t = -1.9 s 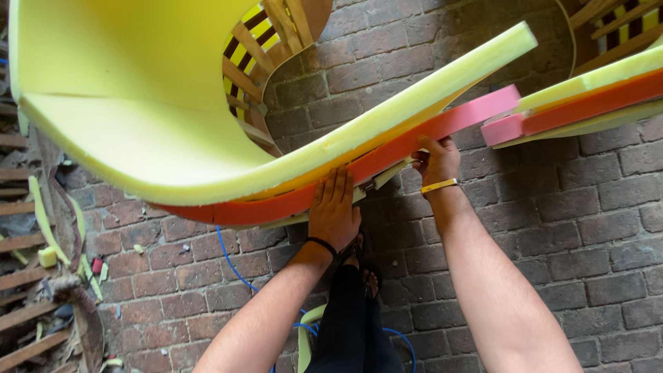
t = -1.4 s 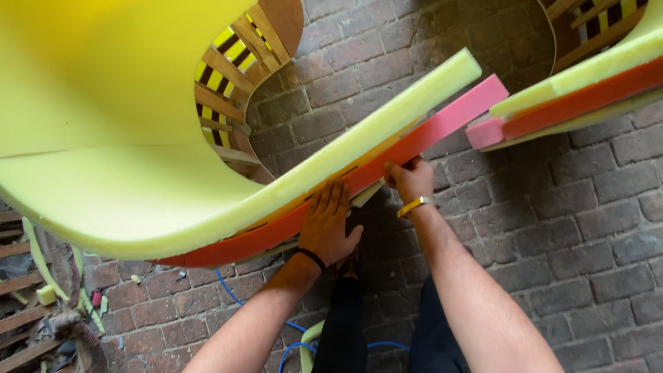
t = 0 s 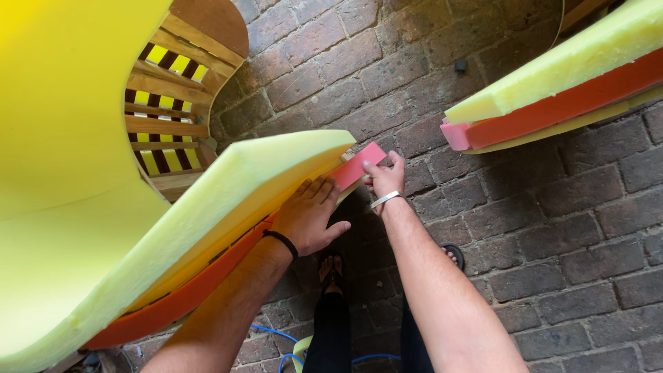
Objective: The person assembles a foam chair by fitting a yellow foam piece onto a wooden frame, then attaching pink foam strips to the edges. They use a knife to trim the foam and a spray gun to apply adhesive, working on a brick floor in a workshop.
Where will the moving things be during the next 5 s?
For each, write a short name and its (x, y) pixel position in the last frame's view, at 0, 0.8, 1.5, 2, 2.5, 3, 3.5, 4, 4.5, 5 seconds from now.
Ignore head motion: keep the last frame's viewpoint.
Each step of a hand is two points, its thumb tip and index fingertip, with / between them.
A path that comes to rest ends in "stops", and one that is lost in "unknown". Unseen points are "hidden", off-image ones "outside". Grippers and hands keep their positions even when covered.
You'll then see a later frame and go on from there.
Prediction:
long pink foam strip: (249, 249) (256, 244) (256, 250) (251, 250) (235, 258) (211, 258) (195, 255) (28, 235) stops
left hand: (346, 225)/(333, 183) (357, 217)/(343, 179) (358, 216)/(346, 178) (332, 235)/(322, 195) (278, 286)/(259, 244) (212, 307)/(183, 277) (155, 305)/(118, 278) outside/(113, 367) outside/(89, 357) outside
right hand: (359, 153)/(382, 141) (372, 146)/(377, 137) (365, 160)/(365, 154) (323, 201)/(329, 168) (278, 262)/(272, 215) (219, 303)/(197, 257) (200, 306)/(170, 259) (7, 352)/outside (19, 336)/outside (20, 329)/(14, 270)

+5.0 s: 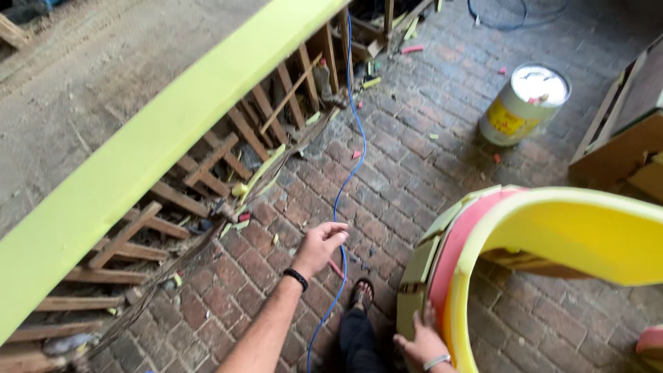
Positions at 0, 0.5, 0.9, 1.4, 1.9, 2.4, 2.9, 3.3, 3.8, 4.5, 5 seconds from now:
long knife blade: hidden hidden hidden hidden hidden (323, 17) (333, 24) (368, 17) (468, 174) outside outside
long yellow foam sheet: (155, 140) (155, 140) (155, 140) (155, 140) outside outside outside (280, 11) (320, 10) hidden hidden
left hand: (346, 237)/(349, 230) (302, 133)/(307, 129) (333, 53)/(338, 53) outside/(379, 2) outside/(333, 4) outside (321, 4)/outside (336, 11)/(329, 10) (403, 102)/(412, 86) (483, 350)/(490, 356) outside
right hand: (389, 329)/(415, 298) (391, 162)/(389, 157) (381, 60)/(378, 61) (425, 14)/(421, 17) outside/(377, 1) (329, 29)/(335, 17) (343, 32)/(349, 32) (392, 35)/(389, 37) (404, 184)/(411, 183) outside outside

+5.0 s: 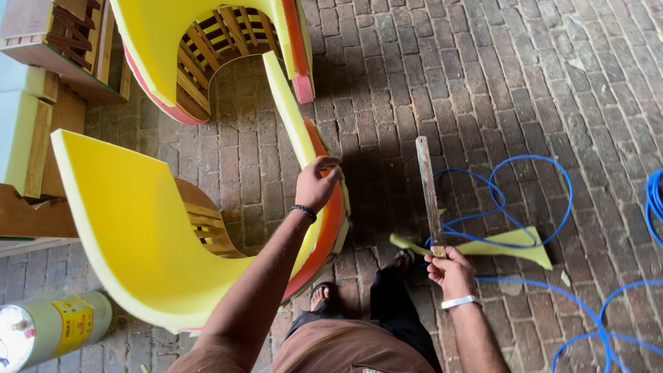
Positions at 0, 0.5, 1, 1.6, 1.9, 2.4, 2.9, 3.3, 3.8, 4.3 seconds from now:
long knife blade: (429, 195) (395, 111) (348, 78) (289, 101) (285, 115) (282, 126) (297, 126) (275, 120) (261, 120) (266, 89)
small pink foam offcut: hidden hidden hidden hidden hidden hidden hidden hidden (281, 130) (292, 94)
left hand: (334, 169)/(333, 162) (316, 125)/(305, 120) (290, 71)/(282, 69) (266, 135)/(237, 145) (265, 152)/(246, 172) (268, 161)/(252, 181) (270, 159)/(251, 178) (273, 151)/(250, 168) (275, 148)/(252, 164) (271, 143)/(245, 157)
right hand: (434, 258)/(433, 249) (426, 154)/(422, 150) (379, 89)/(375, 91) (307, 96)/(304, 99) (303, 108)/(301, 111) (296, 119)/(292, 121) (312, 118)/(307, 120) (290, 121)/(290, 121) (277, 127)/(281, 128) (287, 91)/(290, 89)

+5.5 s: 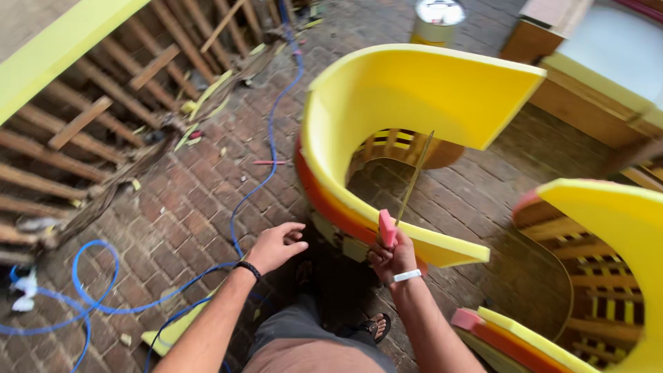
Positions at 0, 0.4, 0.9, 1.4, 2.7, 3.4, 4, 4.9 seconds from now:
long knife blade: (414, 178) (267, 128) (233, 75) (218, 8) outside outside outside hidden
small pink foam offcut: (387, 228) (282, 187) (225, 147) (223, 88) outside outside outside outside
left hand: (305, 246)/(302, 226) (254, 195)/(239, 155) (188, 132)/(176, 108) (191, 53)/(189, 37) outside outside outside outside
right hand: (391, 223)/(391, 238) (264, 176)/(251, 177) (218, 126)/(215, 135) (216, 60)/(214, 61) outside outside outside outside

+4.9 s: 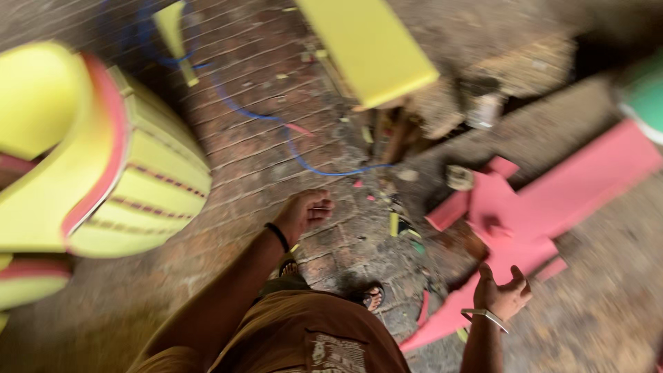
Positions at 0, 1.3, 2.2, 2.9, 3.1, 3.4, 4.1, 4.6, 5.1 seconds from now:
curved wooden chair frame with yellow foam: (93, 155) (93, 155) (93, 155) (107, 107) (113, 102) (128, 86) (144, 87) (103, 144) (97, 180)
left hand: (321, 194)/(328, 195) (91, 225)/(100, 219) outside/(6, 227) outside outside outside outside outside outside
right hand: (480, 262)/(512, 264) (176, 161)/(179, 158) (80, 132)/(70, 121) (114, 126)/(114, 119) (121, 114)/(121, 108) (139, 82)/(136, 76) (146, 124)/(153, 109) (131, 111)/(162, 98) (127, 187)/(154, 188)

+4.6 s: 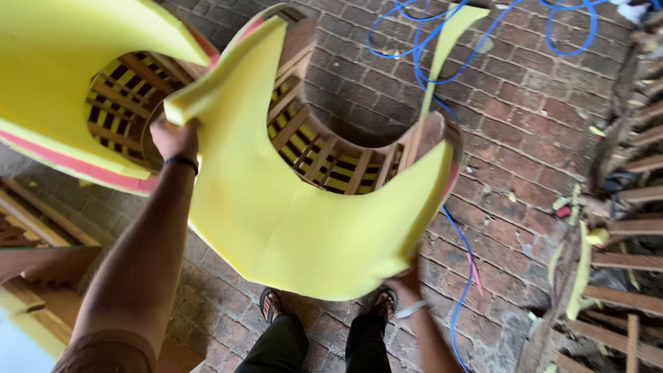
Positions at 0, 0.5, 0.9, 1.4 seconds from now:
curved wooden chair frame with yellow foam: (316, 202) (269, 201) (248, 180) (243, 152)
left hand: (195, 114)/(188, 106) (124, 194)/(120, 185) (254, 246)/(245, 224) (237, 210)/(232, 198)
right hand: (387, 244)/(423, 232) (300, 283)/(318, 282) (290, 274)/(298, 269) (353, 283)/(353, 276)

